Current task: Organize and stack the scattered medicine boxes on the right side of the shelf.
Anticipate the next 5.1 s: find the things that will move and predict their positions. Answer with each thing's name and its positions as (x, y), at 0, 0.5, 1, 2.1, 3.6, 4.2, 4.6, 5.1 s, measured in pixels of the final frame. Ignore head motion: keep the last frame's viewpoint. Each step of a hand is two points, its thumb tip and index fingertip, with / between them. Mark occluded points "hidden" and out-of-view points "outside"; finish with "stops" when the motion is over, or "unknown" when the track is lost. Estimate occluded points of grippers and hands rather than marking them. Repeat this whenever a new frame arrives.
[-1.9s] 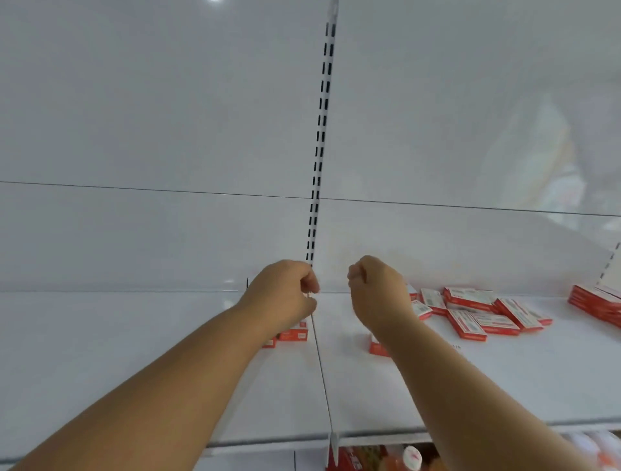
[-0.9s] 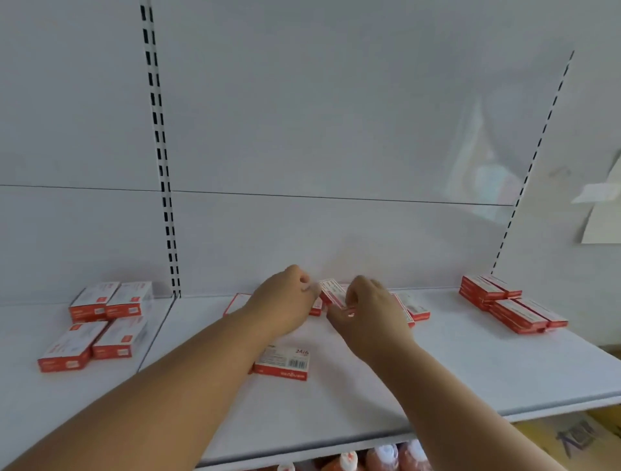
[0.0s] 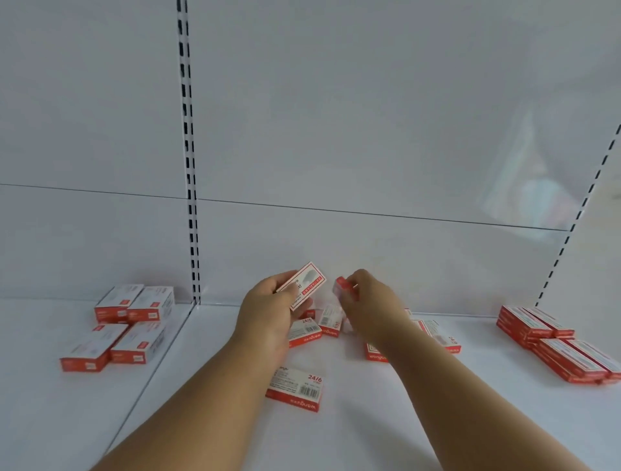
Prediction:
red-bordered small box: (302, 286) (329, 288) (516, 336) hidden hidden hidden hidden hidden
red-bordered small box: (344, 288) (373, 295) (564, 330) (601, 351) stops
white and orange box: (242, 373) (242, 373) (242, 373) (242, 373) (201, 325) (184, 324) (108, 309) (88, 329)
white and orange box: (254, 322) (254, 322) (254, 322) (254, 322) (262, 290) (257, 277) (170, 297) (136, 328)
left hand: (295, 284)/(301, 273) (336, 300)/(323, 285) (509, 343)/(497, 329) (524, 353)/(521, 347) (163, 315)/(185, 329) (186, 331)/(197, 308) (87, 337)/(117, 298) (93, 336)/(72, 326)
right hand: (342, 287)/(345, 290) (376, 301)/(370, 291) (562, 329)/(577, 326) (535, 317)/(538, 323) (246, 295)/(255, 279) (246, 279)/(235, 276) (165, 285)/(148, 290) (137, 323)/(155, 332)

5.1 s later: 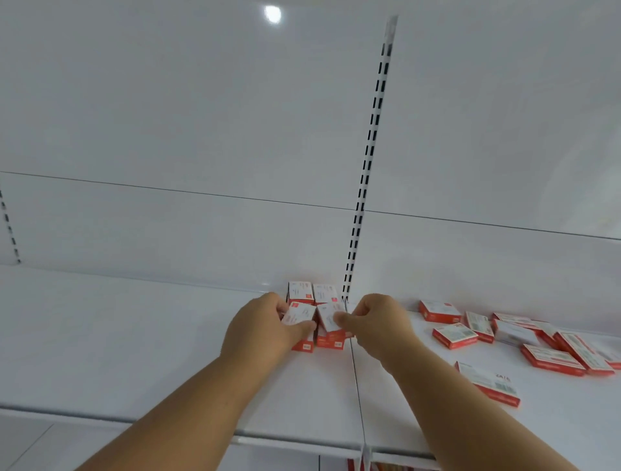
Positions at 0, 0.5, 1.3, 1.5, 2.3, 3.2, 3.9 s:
red-bordered small box: (455, 336) (455, 336) (459, 295) (449, 298) (478, 285) outside outside
red-bordered small box: (479, 326) (481, 327) (485, 329) (478, 327) (544, 306) outside hidden
left hand: (314, 322)/(293, 312) (408, 309)/(395, 295) (458, 281)/(460, 299) (445, 292)/(455, 296) (481, 285)/(483, 276) outside outside
right hand: (337, 314)/(356, 323) (437, 297)/(452, 309) (484, 316)/(479, 304) (475, 328)/(478, 311) (541, 306)/(531, 298) outside outside

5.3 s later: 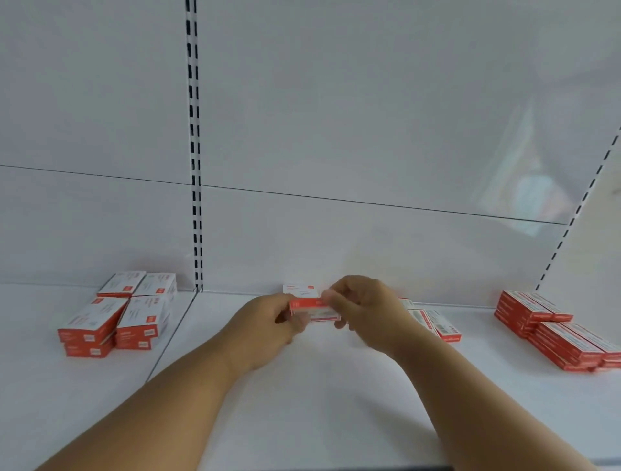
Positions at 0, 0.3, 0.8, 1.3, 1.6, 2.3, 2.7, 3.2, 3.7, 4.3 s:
red-bordered small box: (314, 309) (309, 299) (305, 297) (301, 298) (296, 296) (311, 297) (458, 297) (571, 332) stops
red-bordered small box: (379, 337) (379, 337) (361, 343) (340, 351) (326, 375) (368, 276) (522, 282) (604, 332) stops
left hand: (305, 313)/(312, 311) (299, 302)/(307, 307) (300, 310)/(302, 303) (301, 316)/(307, 307) (295, 312)/(298, 301) (316, 304)/(322, 285) (470, 314)/(463, 286) (583, 336)/(563, 319) (561, 314)/(554, 316) (359, 298)/(364, 293)
right hand: (325, 289)/(328, 304) (361, 315)/(366, 312) (353, 311)/(373, 322) (351, 282)/(344, 299) (304, 355)/(330, 351) (376, 280)/(370, 271) (525, 296)/(518, 275) (619, 331)/outside (590, 308)/(596, 309) (391, 297)/(391, 290)

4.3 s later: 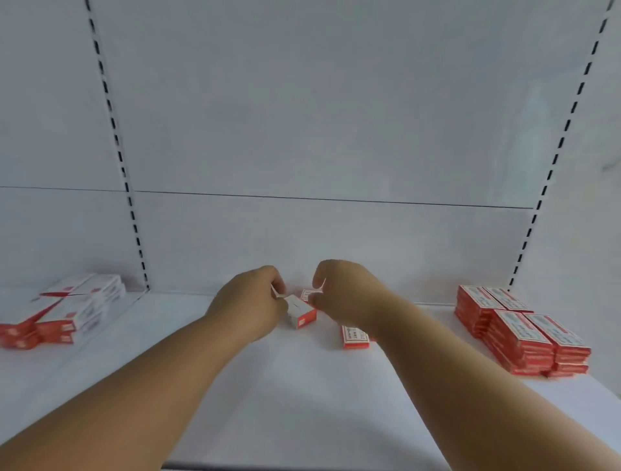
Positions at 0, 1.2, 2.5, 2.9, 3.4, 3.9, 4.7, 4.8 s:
white and orange box: hidden (243, 263) (197, 251) (48, 260) (31, 269) (13, 278) hidden hidden
white and orange box: (300, 311) (290, 252) (257, 252) (105, 264) (97, 282) stops
red-bordered small box: (354, 336) hidden hidden hidden hidden hidden (342, 318) (336, 314)
left hand: (275, 295)/(281, 289) (254, 279)/(238, 250) (197, 262)/(209, 235) (49, 258)/(48, 254) (52, 255)/(42, 254) (177, 295)/(182, 281) (341, 333)/(347, 308) (336, 327)/(342, 296)
right hand: (310, 293)/(315, 285) (282, 271)/(296, 241) (265, 247)/(259, 229) (108, 244)/(107, 250) (92, 253)/(103, 247) (206, 261)/(215, 254) (330, 317)/(365, 299) (336, 311)/(356, 289)

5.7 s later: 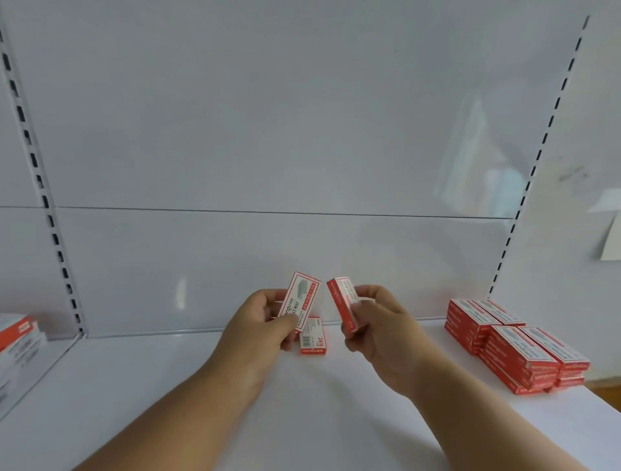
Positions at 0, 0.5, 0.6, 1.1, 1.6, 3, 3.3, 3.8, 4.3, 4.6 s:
red-bordered small box: (298, 300) (319, 308) (328, 306) (438, 302) (470, 304) (475, 305) stops
red-bordered small box: (344, 303) (363, 300) (369, 301) (512, 286) (504, 302) stops
red-bordered small box: (289, 327) (289, 327) (289, 327) (289, 327) (289, 327) (279, 327) (276, 322) (272, 287) (279, 316) (273, 331)
red-bordered small box: (312, 336) (312, 336) (312, 336) (312, 336) (312, 336) (315, 330) (313, 309) (328, 278) (327, 281) (309, 310)
left hand: (291, 316)/(292, 294) (318, 312)/(313, 301) (324, 318)/(320, 304) (436, 315)/(428, 286) (467, 299)/(467, 304) (275, 332)/(275, 309) (283, 329)/(270, 315) (267, 295)/(276, 280) (275, 316)/(275, 295) (274, 310)/(287, 295)
right hand: (354, 304)/(346, 304) (360, 312)/(361, 301) (367, 316)/(367, 303) (512, 285)/(525, 282) (501, 292)/(512, 299) (308, 338)/(326, 320) (317, 326)/(321, 317) (328, 280)/(313, 279) (326, 290)/(332, 258) (306, 316)/(328, 300)

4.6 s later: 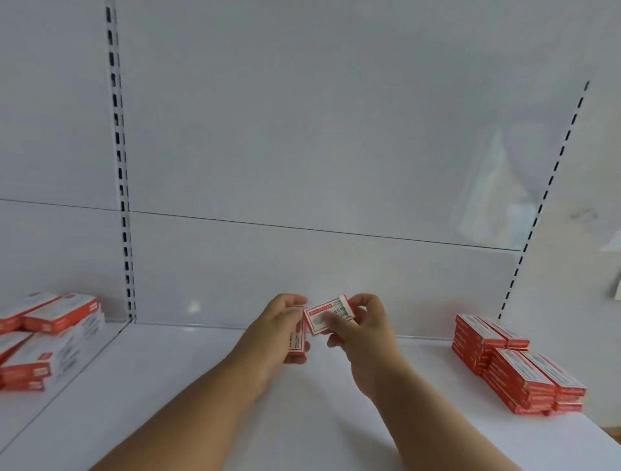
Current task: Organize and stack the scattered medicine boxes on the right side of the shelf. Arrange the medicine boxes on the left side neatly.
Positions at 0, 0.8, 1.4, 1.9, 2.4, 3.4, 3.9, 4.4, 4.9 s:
red-bordered small box: (296, 330) (291, 338) (294, 335) (346, 301) (498, 323) (523, 357) hidden hidden hidden
red-bordered small box: (329, 315) (318, 313) (315, 314) (394, 288) (541, 308) (567, 361) hidden hidden hidden
left hand: (298, 312)/(310, 300) (302, 311)/(310, 301) (300, 308)/(313, 297) (361, 326)/(357, 270) (530, 354)/(497, 292) (560, 382)/(521, 330) (420, 367)/(405, 323) (101, 388)/(119, 353) outside
right hand: (325, 320)/(345, 309) (340, 310)/(350, 318) (343, 308)/(338, 323) (410, 279)/(404, 263) (532, 306)/(511, 298) (560, 383)/(535, 341) (437, 328)/(429, 291) (111, 314)/(125, 280) (19, 325)/(67, 293)

